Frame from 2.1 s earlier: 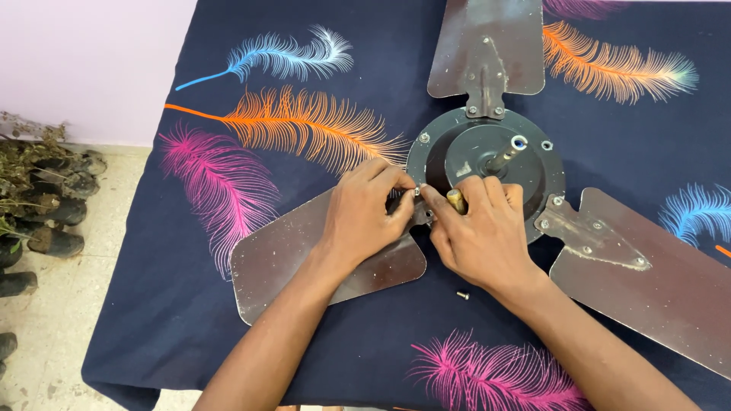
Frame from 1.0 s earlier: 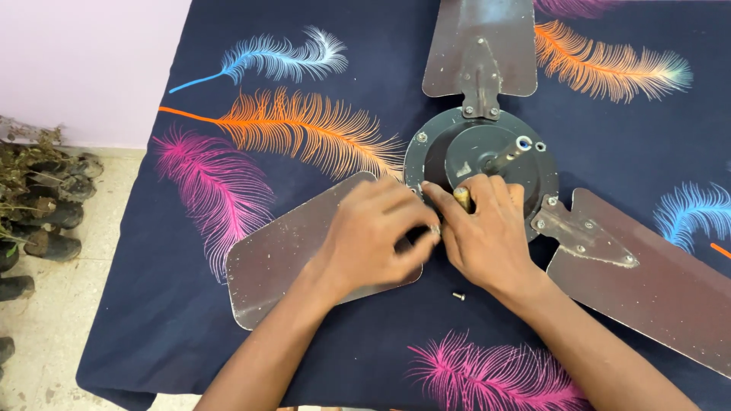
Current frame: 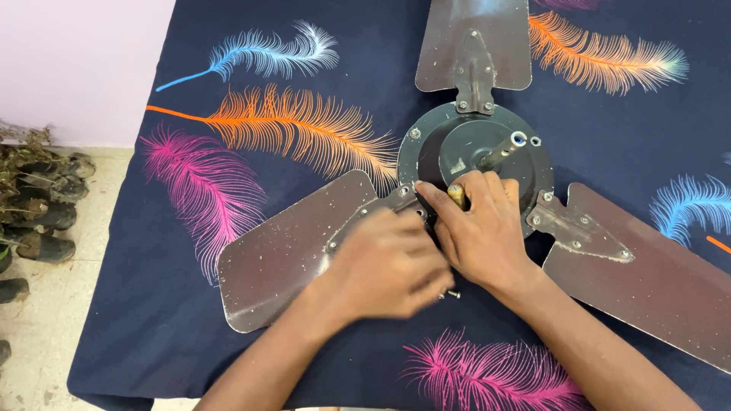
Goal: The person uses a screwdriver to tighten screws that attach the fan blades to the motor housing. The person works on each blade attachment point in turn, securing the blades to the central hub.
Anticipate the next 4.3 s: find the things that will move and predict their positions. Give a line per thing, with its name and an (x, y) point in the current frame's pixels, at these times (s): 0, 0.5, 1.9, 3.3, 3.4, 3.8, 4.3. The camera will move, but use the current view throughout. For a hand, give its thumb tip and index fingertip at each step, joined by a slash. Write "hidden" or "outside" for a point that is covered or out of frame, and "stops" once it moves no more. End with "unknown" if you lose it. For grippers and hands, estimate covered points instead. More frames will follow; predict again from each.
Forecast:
yellow-handled screwdriver: (456, 194) (458, 193) (464, 192) (461, 194) (460, 193) (471, 233) (607, 199)
brown speckled fan blade: (304, 251) (285, 258) (294, 251) stops
left hand: (447, 285)/(432, 274) (392, 230)/(382, 195) (429, 293)/(425, 291) (424, 281)/(434, 262) (426, 281)/(430, 260) (431, 242)/(427, 227) (504, 256)/(511, 225)
right hand: (441, 215)/(421, 181) (443, 216)/(421, 183) (446, 214)/(429, 180) (443, 214)/(427, 184) (443, 214)/(426, 184) (466, 203)/(452, 167) (604, 184)/(625, 156)

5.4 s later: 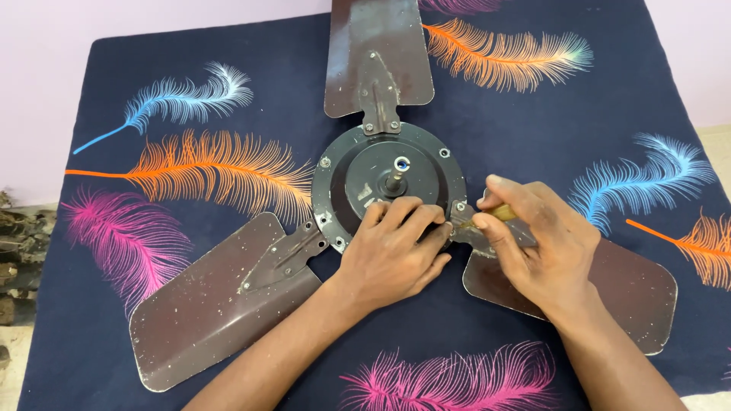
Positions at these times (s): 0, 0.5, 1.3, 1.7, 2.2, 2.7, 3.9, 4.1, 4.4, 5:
right hand: (478, 213)/(496, 178) (480, 206)/(508, 179) (473, 216)/(500, 184) (497, 215)/(508, 174) (512, 212)/(520, 173) (495, 244)/(460, 219) (485, 244)/(462, 218) (486, 246)/(455, 217) stops

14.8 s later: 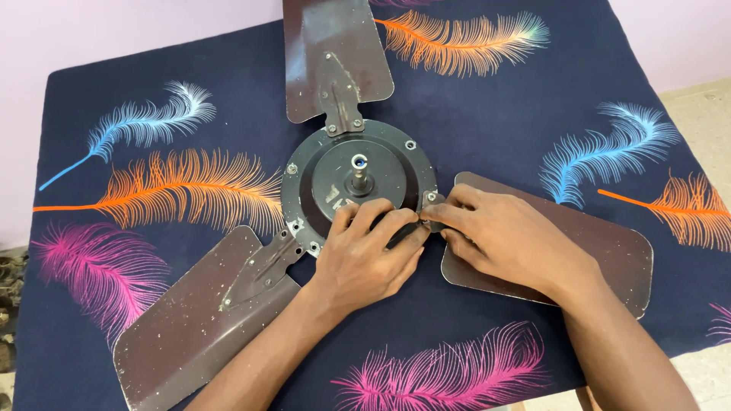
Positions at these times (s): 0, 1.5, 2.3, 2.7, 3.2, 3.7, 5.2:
yellow-handled screwdriver: hidden (466, 271) (473, 194) (475, 189) (480, 189) (474, 184) (456, 190)
small silver screw: (425, 223) hidden (381, 303) stops
left hand: (418, 246)/(423, 228) (391, 224)/(403, 215) (407, 240)/(418, 202) stops
right hand: (446, 236)/(426, 209) (396, 332)/(392, 321) (477, 190)/(481, 179) (465, 182)/(471, 165) (462, 183)/(483, 161) (457, 177)/(480, 133) (444, 193)/(440, 159)

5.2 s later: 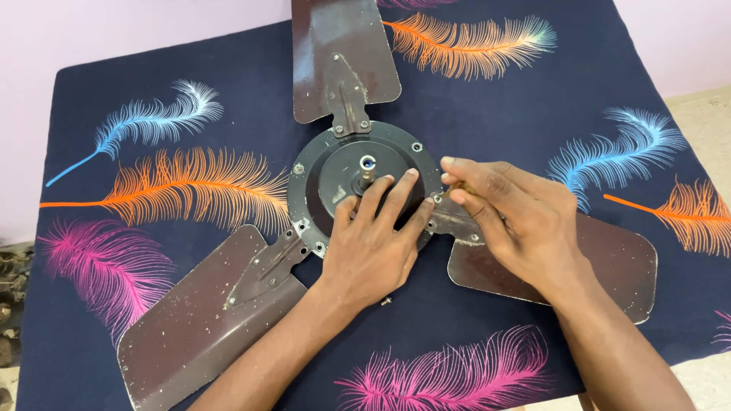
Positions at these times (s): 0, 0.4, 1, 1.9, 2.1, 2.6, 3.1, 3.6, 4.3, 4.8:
right hand: (453, 191)/(451, 156) (452, 179)/(468, 138) (451, 190)/(450, 160) (462, 182)/(469, 148) (456, 190)/(469, 157) (467, 184)/(472, 155) (465, 182)/(470, 155) (460, 183)/(478, 154) (465, 192)/(474, 158) (478, 183)/(481, 155)

